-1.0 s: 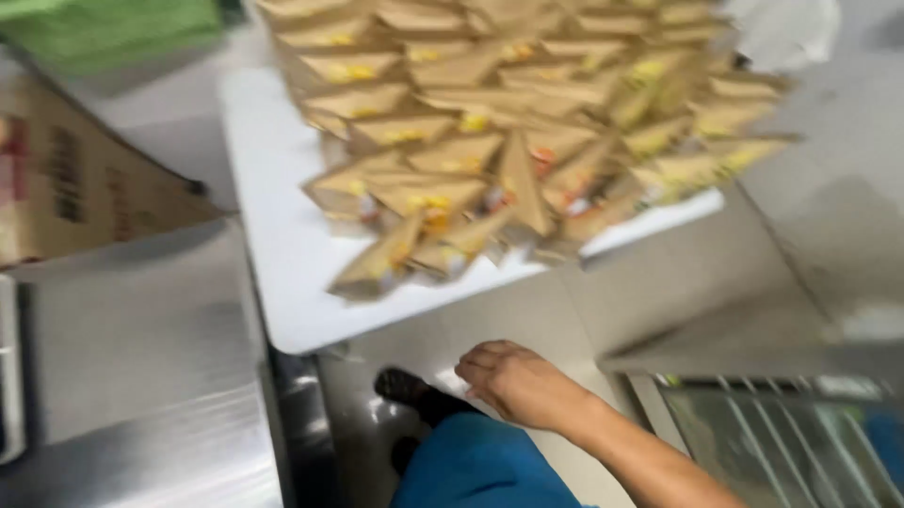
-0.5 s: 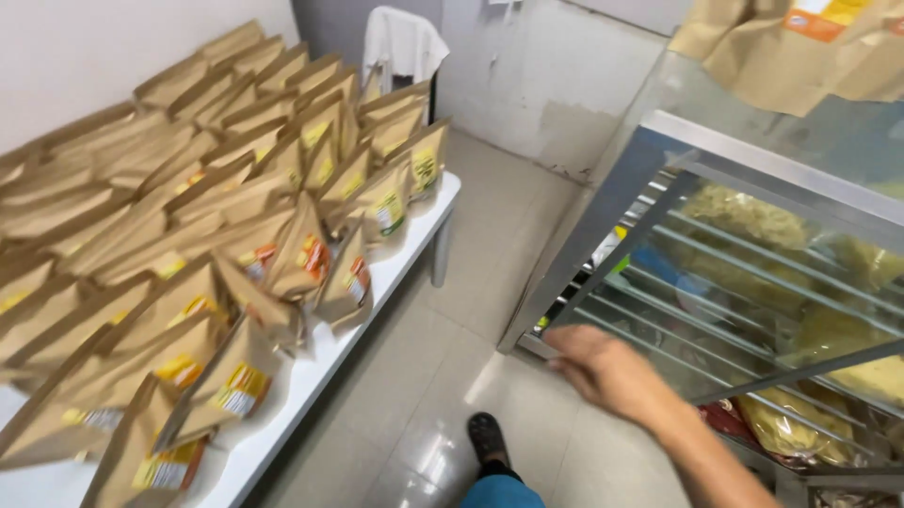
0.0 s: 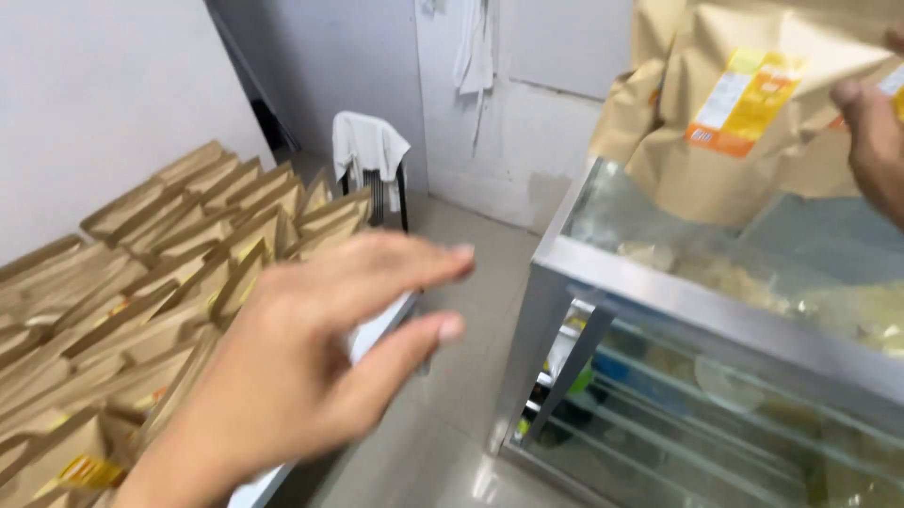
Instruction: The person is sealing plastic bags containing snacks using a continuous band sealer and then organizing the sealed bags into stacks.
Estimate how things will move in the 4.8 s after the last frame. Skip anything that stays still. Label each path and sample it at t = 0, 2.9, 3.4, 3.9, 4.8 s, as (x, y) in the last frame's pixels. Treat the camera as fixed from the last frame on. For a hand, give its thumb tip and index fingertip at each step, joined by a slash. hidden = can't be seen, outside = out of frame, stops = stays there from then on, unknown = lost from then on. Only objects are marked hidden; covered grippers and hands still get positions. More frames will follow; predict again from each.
kraft snack pouch with yellow-orange nutrition label: (734, 113) hidden outside outside outside

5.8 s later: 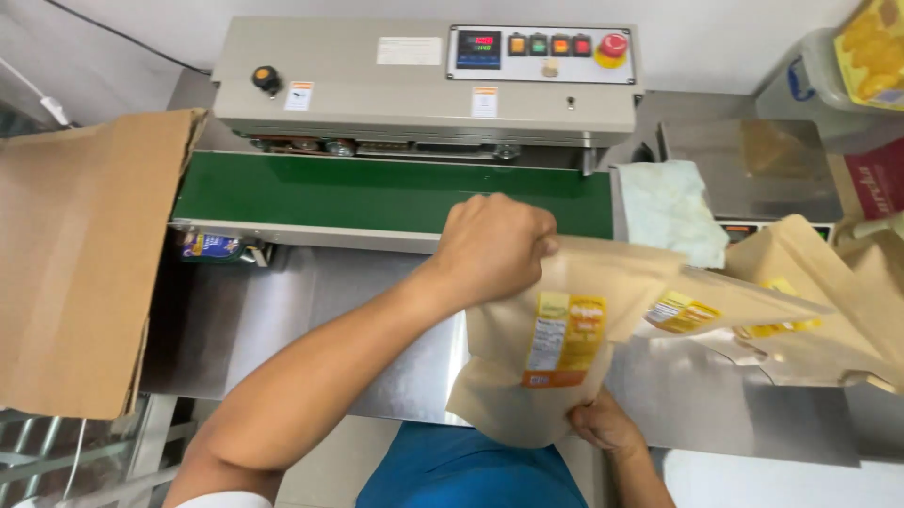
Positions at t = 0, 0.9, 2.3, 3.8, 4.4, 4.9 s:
kraft snack pouch with yellow-orange nutrition label: (555, 339) (503, 214) (480, 190) (458, 198) (415, 217) (415, 217)
kraft snack pouch with yellow-orange nutrition label: (699, 308) (699, 308) (699, 308) (699, 308) (699, 308) (658, 363)
left hand: (542, 242)/(534, 252) (489, 267)/(507, 237) (483, 245)/(493, 219) (444, 260)/(451, 267) (403, 333)/(408, 328) (472, 405)/(500, 341)
right hand: (571, 419)/(553, 374) (580, 312)/(580, 289) (572, 280)/(570, 255) (559, 307)/(549, 318) (741, 315)/(749, 263) (752, 365)/(727, 356)

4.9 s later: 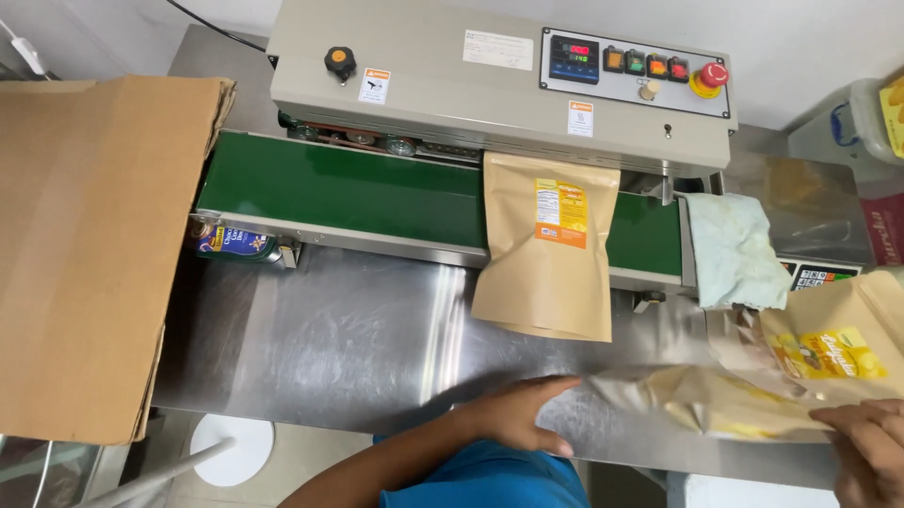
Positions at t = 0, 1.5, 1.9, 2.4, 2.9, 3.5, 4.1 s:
kraft snack pouch with yellow-orange nutrition label: (720, 402) (755, 355) (709, 312) (686, 273) (671, 262) (659, 260) (655, 256)
left hand: (566, 451)/(577, 376) (670, 408)/(652, 374) (636, 359)/(619, 313) (617, 321)/(602, 284) (608, 319)/(577, 277) (603, 319)/(553, 282) (598, 326)/(542, 284)
right hand: (848, 423)/(822, 411) (746, 417)/(737, 357) (713, 345)/(697, 303) (698, 311)/(684, 279) (680, 305)/(673, 270) (661, 304)/(652, 268) (647, 307)/(641, 274)

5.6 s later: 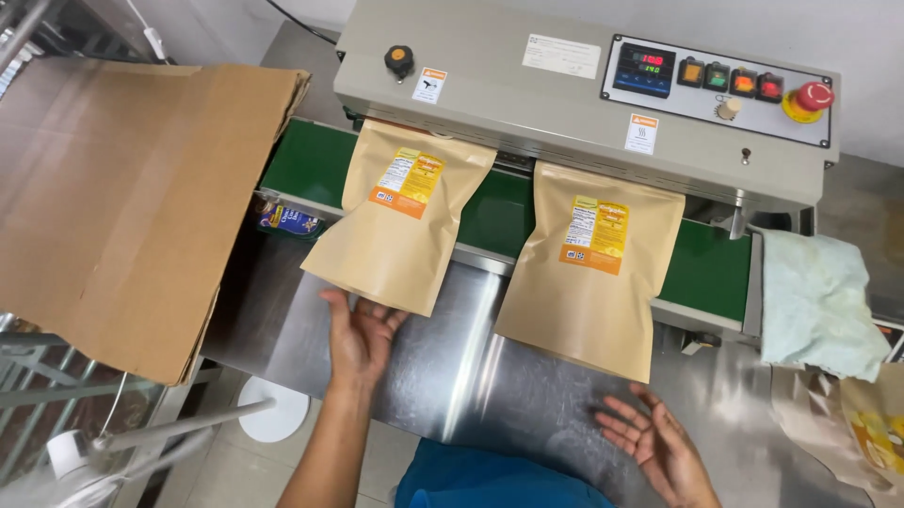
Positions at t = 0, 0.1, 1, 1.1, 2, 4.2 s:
kraft snack pouch with yellow-orange nutrition label: (400, 214) (393, 215) (366, 205) (362, 204) (332, 194) outside
left hand: (324, 290)/(362, 260) (330, 266)/(346, 243) (329, 252)/(328, 238) (324, 251)/(324, 238) (293, 243)/(294, 231) outside/(648, 484)
right hand: (658, 406)/(629, 389) (635, 422)/(614, 408) (621, 431)/(606, 428) (622, 431)/(606, 427) (622, 429)/(607, 426) outside

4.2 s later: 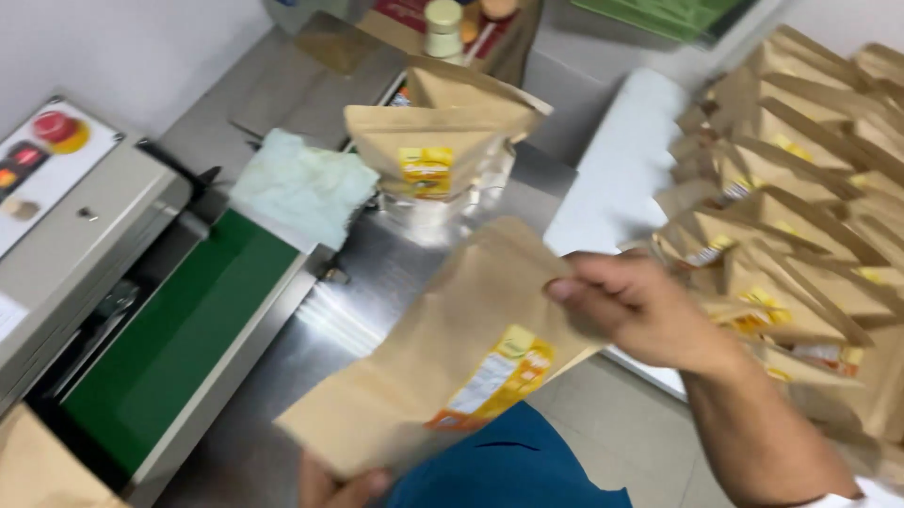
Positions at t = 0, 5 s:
kraft snack pouch with yellow-orange nutrition label: (42, 468) outside
left hand: (402, 462)/(391, 400) outside

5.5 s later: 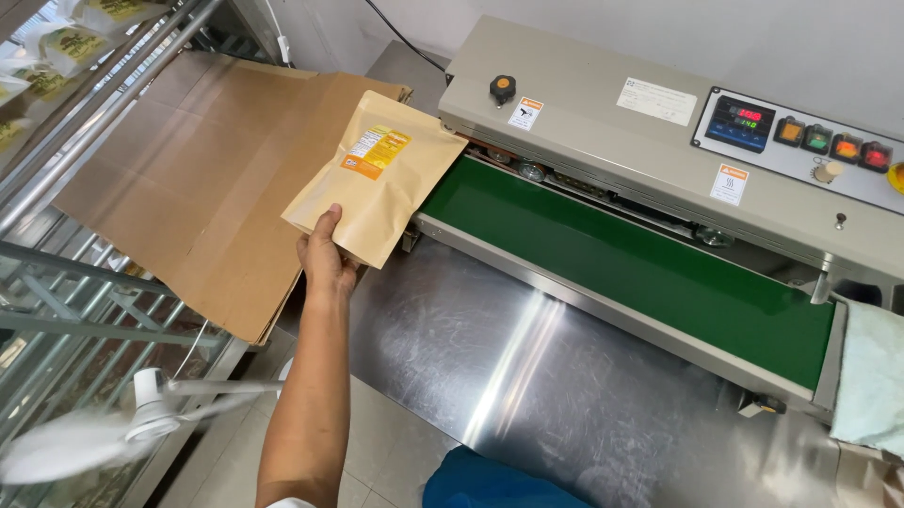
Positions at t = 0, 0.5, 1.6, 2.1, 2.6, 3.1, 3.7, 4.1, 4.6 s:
kraft snack pouch with yellow-orange nutrition label: (374, 176) (370, 228) outside outside hidden hidden hidden hidden hidden
kraft taro chips pouch with yellow label and window: hidden hidden outside outside outside outside (708, 474) (757, 404) (737, 351)
left hand: (337, 205)/(319, 224) (319, 288)/(302, 259) outside/(732, 488) (753, 507)/(759, 480) outside (733, 476)/(747, 494) (653, 411)/(680, 437) (705, 388)/(707, 365) (699, 337)/(694, 311)

